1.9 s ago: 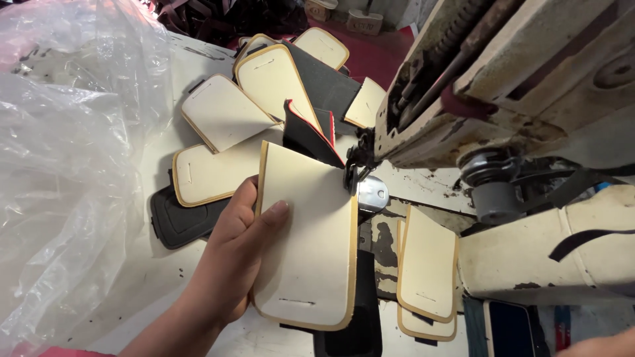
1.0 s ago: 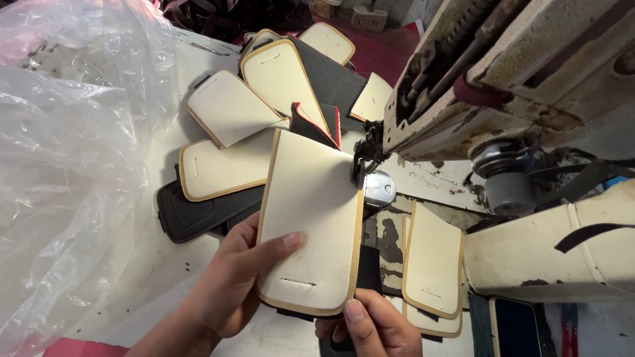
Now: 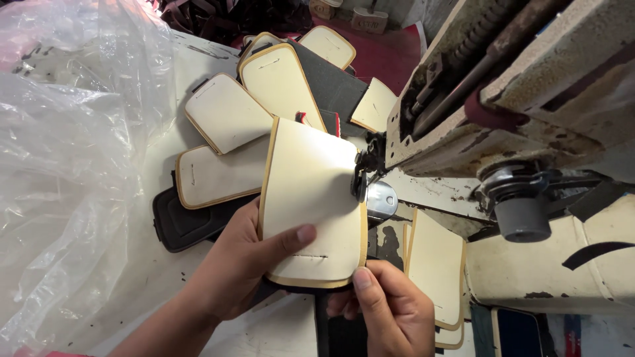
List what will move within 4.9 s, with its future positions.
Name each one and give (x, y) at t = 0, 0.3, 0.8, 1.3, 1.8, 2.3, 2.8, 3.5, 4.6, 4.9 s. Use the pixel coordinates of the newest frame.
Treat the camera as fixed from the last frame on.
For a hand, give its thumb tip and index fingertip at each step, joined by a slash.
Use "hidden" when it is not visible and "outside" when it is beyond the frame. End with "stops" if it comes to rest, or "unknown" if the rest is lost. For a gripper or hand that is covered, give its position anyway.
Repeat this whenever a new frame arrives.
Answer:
cream panel with tan border and black backing: (313, 205) (312, 195) (309, 171) (298, 162) (275, 171) (273, 190) (274, 192) (275, 178) (280, 249) (297, 252)
left hand: (305, 235)/(314, 212) (307, 229)/(317, 208) (305, 200)/(311, 181) (305, 188)/(301, 163) (288, 202)/(295, 190) (306, 222)/(309, 214) (309, 215)/(314, 215) (316, 196)/(316, 191) (321, 230)/(364, 256) (309, 308)/(327, 301)
right hand: (363, 276)/(338, 281) (363, 266)/(337, 272) (351, 298)/(330, 293) (332, 330)/(329, 327) (322, 325)/(325, 320) (324, 318)/(326, 316) (321, 319)/(326, 317) (322, 324)/(325, 319) (335, 320)/(336, 336) (344, 329)/(343, 321)

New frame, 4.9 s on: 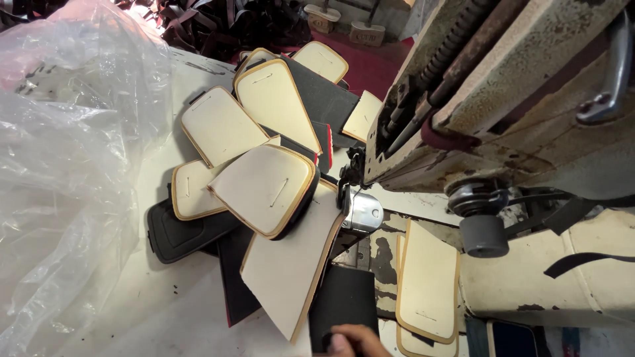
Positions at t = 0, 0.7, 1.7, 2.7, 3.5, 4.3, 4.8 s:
cream panel with tan border and black backing: (290, 263) (279, 220) (290, 278) (302, 272) (296, 258) (300, 244) (304, 244)
black and cream panel with red edge: (266, 188) (242, 140) (147, 243) (190, 229) stops
black and cream panel with red edge: (222, 126) (222, 126) (149, 121) (105, 143) stops
left hand: (301, 320)/(319, 314) (258, 205)/(254, 174) outside/(251, 280) (286, 266)/(308, 242) (275, 250)/(301, 228) (283, 241)/(308, 228) (292, 253)/(310, 236)
right hand: (339, 341)/(338, 333) (298, 306)/(298, 265) (324, 337)/(311, 315) (347, 321)/(334, 295) (338, 308)/(318, 304) (337, 321)/(313, 315) (344, 322)/(323, 323)

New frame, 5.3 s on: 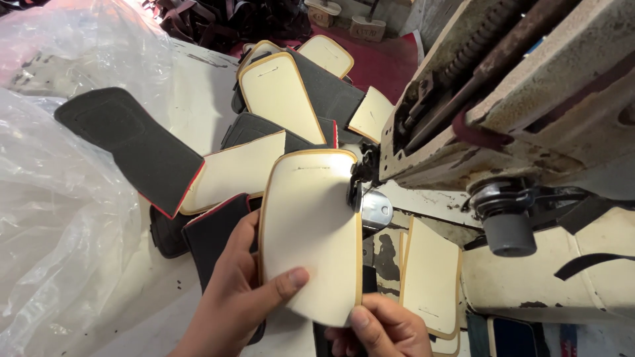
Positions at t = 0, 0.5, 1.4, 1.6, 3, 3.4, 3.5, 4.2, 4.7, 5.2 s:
cream panel with tan border and black backing: (312, 233) (319, 217) (316, 200) (315, 197) (302, 160) (288, 151) (250, 143) (291, 315) (294, 303) (289, 297)
left hand: (299, 278)/(288, 216) (299, 236)/(322, 212) (319, 231)/(301, 178) (318, 227)/(299, 175) (306, 186)/(291, 155) (279, 191)/(275, 154) (260, 202)/(253, 164) (280, 321)/(279, 324) (293, 306)/(289, 308) (287, 289)/(283, 294)
right hand: (356, 313)/(341, 314) (356, 291)/(337, 296) (362, 277)/(339, 277) (361, 270)/(339, 273) unknown

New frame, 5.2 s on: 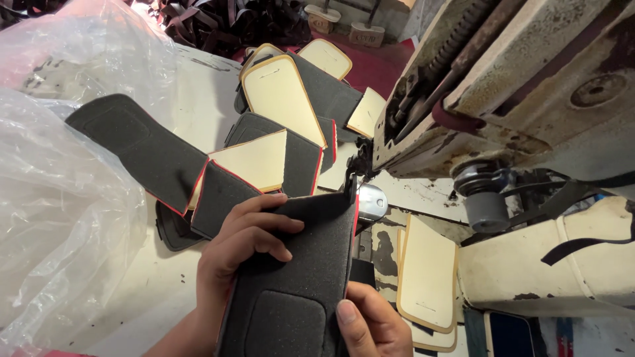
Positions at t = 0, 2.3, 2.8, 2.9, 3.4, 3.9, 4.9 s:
cream panel with tan border and black backing: (291, 278) (251, 220) (278, 108) (327, 146) (317, 162) stops
black padded panel: (362, 275) (362, 275) (362, 275) (362, 275) (370, 336) (361, 334) outside
cream panel with tan border: (428, 273) (428, 273) (428, 273) (428, 273) (428, 273) (428, 273) (416, 286)
left hand: (288, 263)/(285, 268) (275, 205)/(267, 196) (271, 137)/(244, 113) (306, 148)/(281, 109) (346, 339)/(347, 306) (342, 354)/(343, 295) outside

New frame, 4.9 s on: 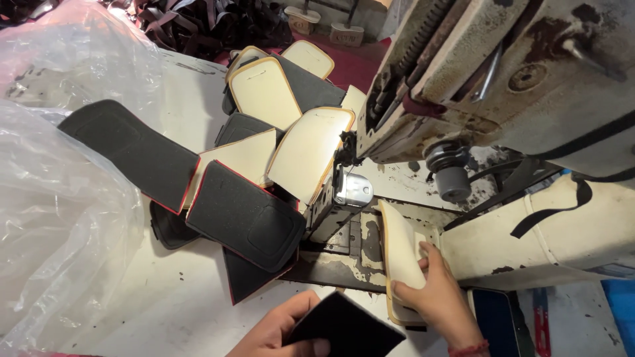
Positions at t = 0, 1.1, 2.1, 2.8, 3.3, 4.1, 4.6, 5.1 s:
black padded panel: (344, 329) (275, 284) (258, 305) (257, 313) (299, 339) (284, 329) (279, 321) (291, 313)
cream panel with tan border: (402, 260) (317, 302) (290, 265) (293, 257) (292, 237) (283, 222) (287, 214) (289, 216)
left hand: (319, 347)/(328, 321) (269, 264)/(295, 246) (273, 262)/(291, 245) (273, 259)/(295, 249) (271, 236)/(296, 230) (271, 212)/(290, 218) (271, 203)/(289, 205) (278, 201)/(295, 198)
right hand: (397, 286)/(424, 245) (358, 338)/(354, 323) (346, 309)/(344, 291) (346, 306)/(346, 287) (348, 288)/(334, 290) unknown

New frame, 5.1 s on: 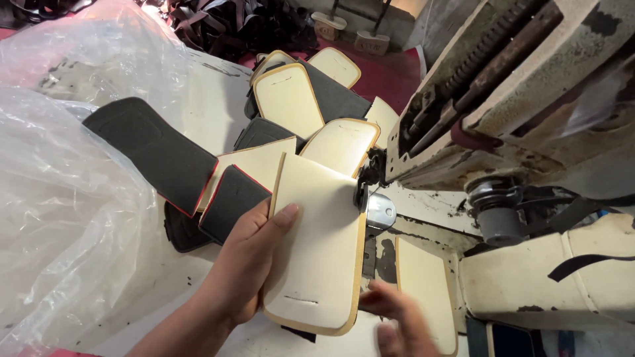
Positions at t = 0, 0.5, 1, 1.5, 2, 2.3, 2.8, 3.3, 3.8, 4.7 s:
black padded panel: (300, 333) (304, 313) (306, 311) (306, 297) (310, 284) (312, 262) (316, 240) (318, 233) (337, 241) (360, 234)
cream panel with tan border: (316, 244) (315, 224) (318, 223) (314, 213) (316, 206) (316, 196) (314, 186) (296, 189) (292, 204) (293, 196)
left hand: (293, 210)/(310, 206) (294, 246)/(308, 223) (301, 245)/(310, 222) (303, 234)/(311, 212) (306, 219)/(311, 201) (305, 201)/(309, 190) (300, 182)/(308, 173) (292, 188)/(289, 170) (287, 218)/(298, 208) (314, 214)/(316, 203)
right hand: (370, 323)/(355, 292) (355, 306)/(335, 293) (356, 301)/(336, 298) (357, 289)/(335, 289) (360, 272)/(338, 274) (360, 249)/(339, 258) (339, 271)/(320, 270) (330, 318)/(322, 318) (319, 324)/(317, 324) (320, 323)/(319, 320)

